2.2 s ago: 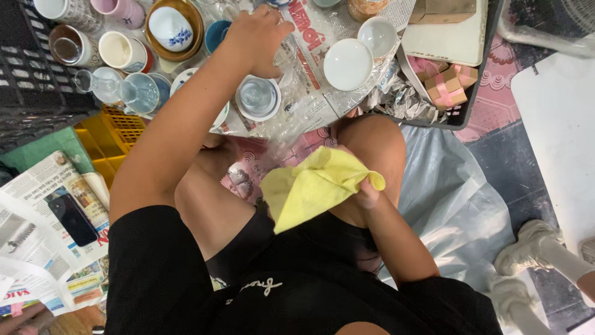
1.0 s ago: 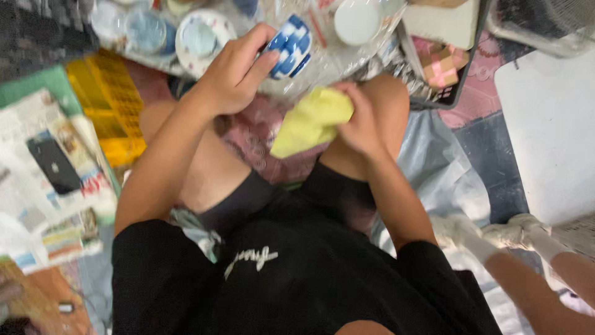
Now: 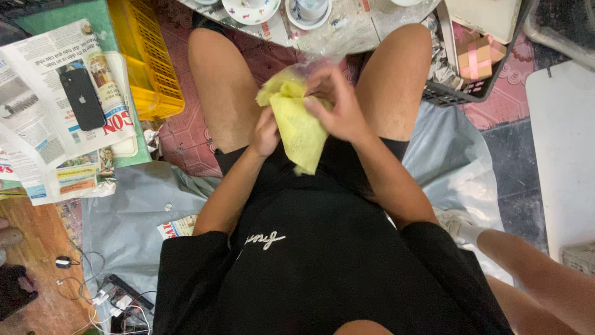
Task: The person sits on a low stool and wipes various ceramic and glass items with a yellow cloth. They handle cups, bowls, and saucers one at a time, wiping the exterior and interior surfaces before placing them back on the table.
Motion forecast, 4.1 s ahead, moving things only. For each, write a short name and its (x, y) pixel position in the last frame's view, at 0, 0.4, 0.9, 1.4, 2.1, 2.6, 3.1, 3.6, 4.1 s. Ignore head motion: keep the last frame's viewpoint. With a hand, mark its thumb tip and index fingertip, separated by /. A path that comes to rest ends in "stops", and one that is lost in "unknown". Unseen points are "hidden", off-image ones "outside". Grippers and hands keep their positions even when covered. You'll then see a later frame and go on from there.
yellow cloth: (296, 119) (292, 134) (293, 117) (288, 115) (297, 112) (290, 122) (300, 114) (298, 111) (300, 108)
blue and white checkered cup: hidden hidden (281, 87) (289, 87) (305, 78) (290, 96) (294, 91) (290, 86) (291, 78)
left hand: (281, 111)/(296, 101) (268, 94)/(279, 111) (275, 98)/(290, 84) (269, 95)/(289, 91) (306, 111)/(292, 75) (263, 92)/(303, 95) (271, 88)/(301, 89) (274, 93)/(295, 93) (292, 104)/(286, 72)
right hand: (305, 103)/(312, 82) (295, 146)/(300, 126) (298, 118)/(301, 108) (293, 127)/(296, 115) (302, 112)/(308, 105) (296, 133)/(296, 122) (307, 122)/(308, 117) (307, 116)/(304, 111) (311, 108)/(308, 106)

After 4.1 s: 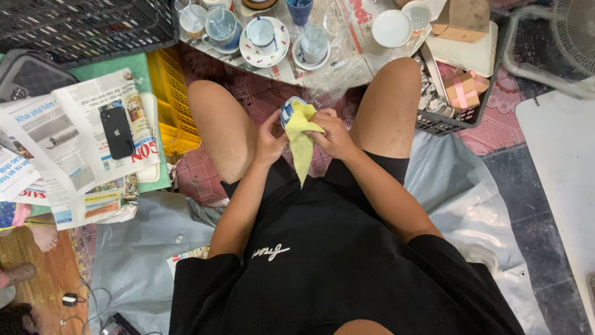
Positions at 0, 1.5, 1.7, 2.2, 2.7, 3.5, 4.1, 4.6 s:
yellow cloth: (300, 133) (308, 118) (311, 115) (320, 112) (283, 124) (313, 114) (318, 112) (328, 113)
blue and white checkered cup: (292, 112) (303, 130) (301, 119) (300, 113) (300, 111) (299, 107) (304, 107) (306, 114)
left hand: (293, 132)/(288, 108) (291, 122)/(308, 131) (300, 125)/(301, 114) (302, 135)/(290, 101) (270, 120)/(292, 109) (298, 125)/(292, 93) (292, 105)/(307, 107) (310, 131)/(298, 95)
right hand: (309, 133)/(307, 132) (310, 120)/(329, 99) (316, 123)/(315, 118) (307, 131)/(309, 115) (303, 139)/(292, 135) (308, 125)/(309, 115) (313, 128)/(311, 118) (320, 129)/(322, 124)

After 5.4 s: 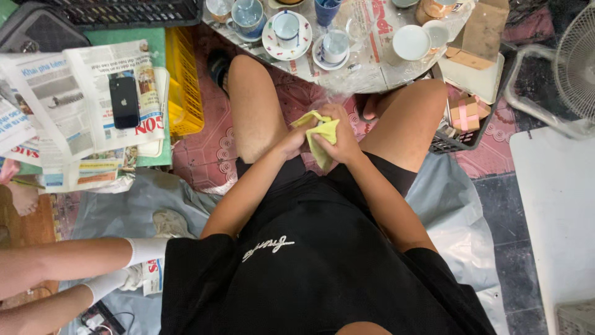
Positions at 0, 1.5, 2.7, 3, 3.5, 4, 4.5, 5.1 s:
yellow cloth: (319, 133) (330, 150) (329, 148) (376, 118) (388, 97) (395, 95) (392, 102) (391, 105)
blue and white checkered cup: hidden (320, 134) (314, 121) (314, 74) outside outside outside outside
left hand: (314, 120)/(325, 125) (326, 156)/(323, 115) (328, 152)/(322, 104) (319, 113)/(316, 57) outside (383, 14)/outside (371, 29)/outside outside
right hand: (315, 136)/(321, 112) (334, 123)/(320, 127) (330, 139)/(325, 130) (392, 113)/(387, 104) (417, 86)/(415, 77) (425, 85)/(414, 78) (426, 91)/(414, 85) (424, 95)/(417, 90)

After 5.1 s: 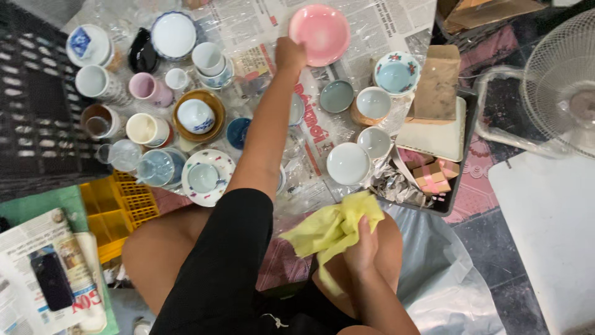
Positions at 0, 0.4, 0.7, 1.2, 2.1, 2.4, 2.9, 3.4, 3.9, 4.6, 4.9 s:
yellow cloth: (335, 229) (316, 221) (287, 211) (322, 263) (171, 296) (152, 291) (206, 290) (202, 313) outside outside (181, 312)
pink plate: (319, 34) (309, 16) (219, 101) (208, 273) (163, 283) (194, 246) (204, 249) (216, 312) (167, 304) (183, 326) (213, 264)
left hand: (306, 38)/(287, 37) (272, 1)/(282, 12) (171, 110)/(189, 96) (177, 287)/(188, 258) (134, 307)/(159, 262) (164, 272)/(179, 242) (167, 270)/(189, 240) (212, 288)/(195, 251) (157, 284)/(166, 276) outside/(175, 287) (197, 265)/(222, 243)
right hand: (367, 218)/(361, 200) (344, 210)/(337, 194) (316, 203)/(311, 191) (289, 284)/(299, 226) outside/(184, 280) (184, 334)/(166, 287) (211, 323)/(227, 263) outside/(210, 277) outside outside (232, 331)/(200, 325)

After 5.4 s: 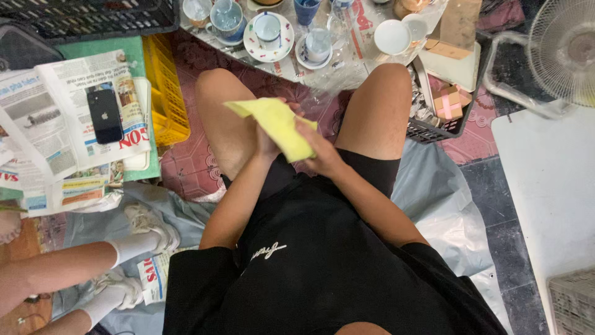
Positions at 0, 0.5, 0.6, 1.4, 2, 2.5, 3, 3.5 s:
yellow cloth: (279, 126) (310, 112) (304, 111) (269, 102) (227, 124) (259, 102) (230, 126) (271, 103)
pink plate: (283, 116) (294, 116) (291, 116) (255, 108) (259, 98) (248, 110) (259, 100) (258, 114)
left hand: (265, 108)/(288, 102) (257, 118)/(270, 106) (255, 118)/(268, 105) (223, 113)/(241, 94) (225, 127)/(243, 109) (220, 116)/(237, 94) (233, 125)/(255, 111) (229, 117)/(250, 97)
right hand: (295, 153)/(300, 125) (301, 122)/(323, 91) (298, 121)/(321, 87) (275, 148)/(266, 111) (249, 167)/(233, 130) (247, 126)/(248, 80) (240, 178)/(227, 126) (260, 130)/(264, 81)

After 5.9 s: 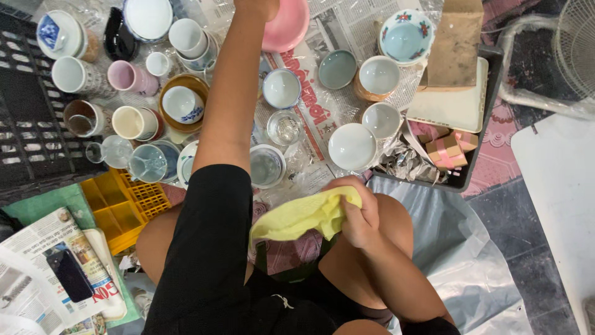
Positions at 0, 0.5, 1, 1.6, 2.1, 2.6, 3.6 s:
yellow cloth: (305, 215) (309, 219) (274, 231) (251, 250) (280, 238) (280, 214) (266, 231)
small gray-green saucer: (337, 70) (337, 71) (301, 224) (211, 332) outside (237, 325) outside
right hand: (348, 199)/(335, 188) (364, 192)/(352, 183) (308, 208)/(297, 201) (248, 228)/(245, 216) (273, 237)/(276, 221) (286, 206)/(280, 200) (270, 224)/(265, 216)

